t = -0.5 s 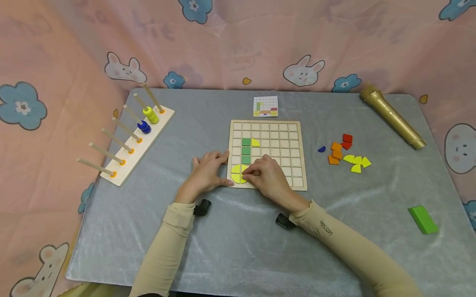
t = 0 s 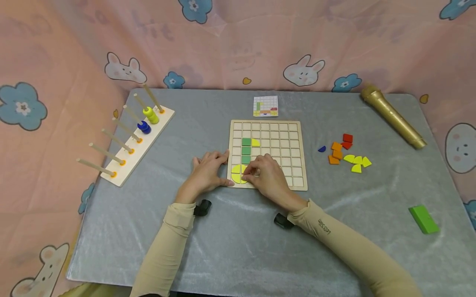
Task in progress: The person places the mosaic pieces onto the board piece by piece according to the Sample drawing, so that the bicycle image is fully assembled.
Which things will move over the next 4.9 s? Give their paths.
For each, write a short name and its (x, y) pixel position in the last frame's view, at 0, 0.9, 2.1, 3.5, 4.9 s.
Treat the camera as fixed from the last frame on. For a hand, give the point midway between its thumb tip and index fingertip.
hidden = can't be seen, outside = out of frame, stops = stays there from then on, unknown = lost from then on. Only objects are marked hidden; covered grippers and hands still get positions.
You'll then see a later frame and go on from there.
orange square tile: (337, 146) (337, 146) (331, 146) (257, 169) (256, 170)
right hand: (250, 177) (304, 147) (334, 145) (262, 168) (315, 153)

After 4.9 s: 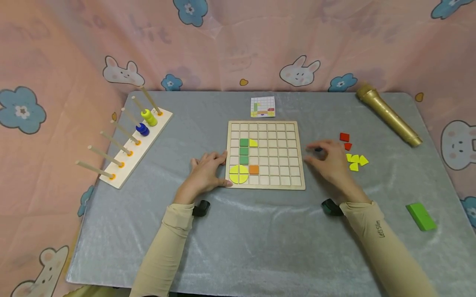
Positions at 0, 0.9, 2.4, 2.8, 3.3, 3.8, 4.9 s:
orange square tile: hidden (337, 156) (282, 161) (269, 168) (264, 169) stops
right hand: (312, 153) (342, 157) (287, 161) (275, 169) (271, 170) (273, 170) (330, 159)

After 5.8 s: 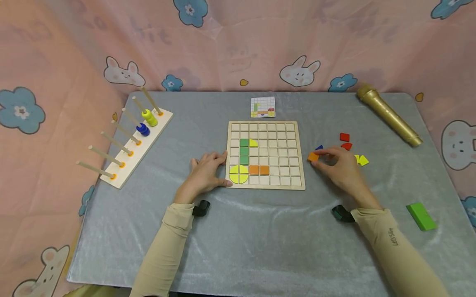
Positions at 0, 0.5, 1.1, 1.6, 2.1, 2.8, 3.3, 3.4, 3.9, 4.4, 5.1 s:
orange square tile: (313, 157) (290, 163) (274, 169) stops
blue semicircle tile: (319, 148) (319, 148) (319, 148) (319, 148) (319, 148) (319, 149) (313, 149) (308, 151) (281, 164) (266, 175) (264, 177)
right hand: (319, 158) (296, 164) (281, 169) (284, 169) (309, 156) (325, 148) (320, 151) (315, 153) (288, 166) (273, 178) (272, 179)

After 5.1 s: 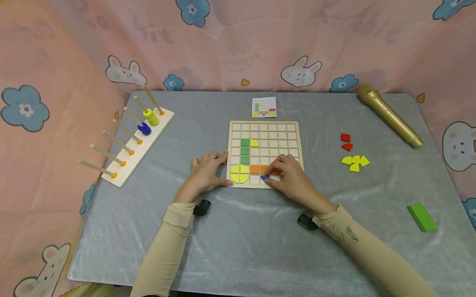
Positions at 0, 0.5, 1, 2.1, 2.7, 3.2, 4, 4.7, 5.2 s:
yellow quarter-circle tile: (347, 160) (347, 160) hidden (349, 160) (318, 155) (291, 164) (285, 171) stops
right hand: (273, 179) (291, 164) (331, 152) (349, 159) (321, 156) (297, 164) (291, 169) (308, 161) (347, 158)

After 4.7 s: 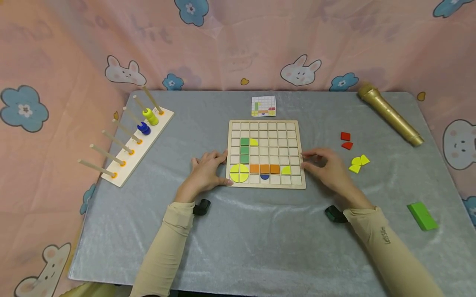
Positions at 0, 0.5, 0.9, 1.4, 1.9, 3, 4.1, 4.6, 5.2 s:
yellow quarter-circle tile: (356, 161) (356, 161) (355, 161) (355, 161) (331, 158) (296, 170) stops
yellow quarter-circle tile: (364, 159) (364, 159) (364, 159) (364, 159) (364, 159) (364, 159) (364, 159) (370, 161) (343, 159)
right hand: (308, 160) (346, 157) (360, 159) (358, 160) (334, 158) (302, 168) (357, 156) (371, 160) (344, 158)

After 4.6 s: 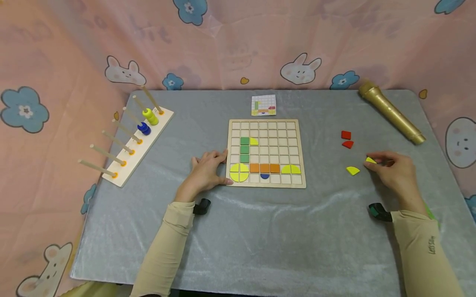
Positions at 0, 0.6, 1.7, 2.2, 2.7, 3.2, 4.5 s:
yellow quarter-circle tile: (370, 160) (343, 158) (287, 178) stops
yellow quarter-circle tile: (353, 171) (353, 171) (353, 171) (353, 171) (354, 170) (355, 169) (299, 178)
right hand: (371, 158) (345, 157) (292, 176) (299, 173) (337, 160) (356, 166) (307, 176)

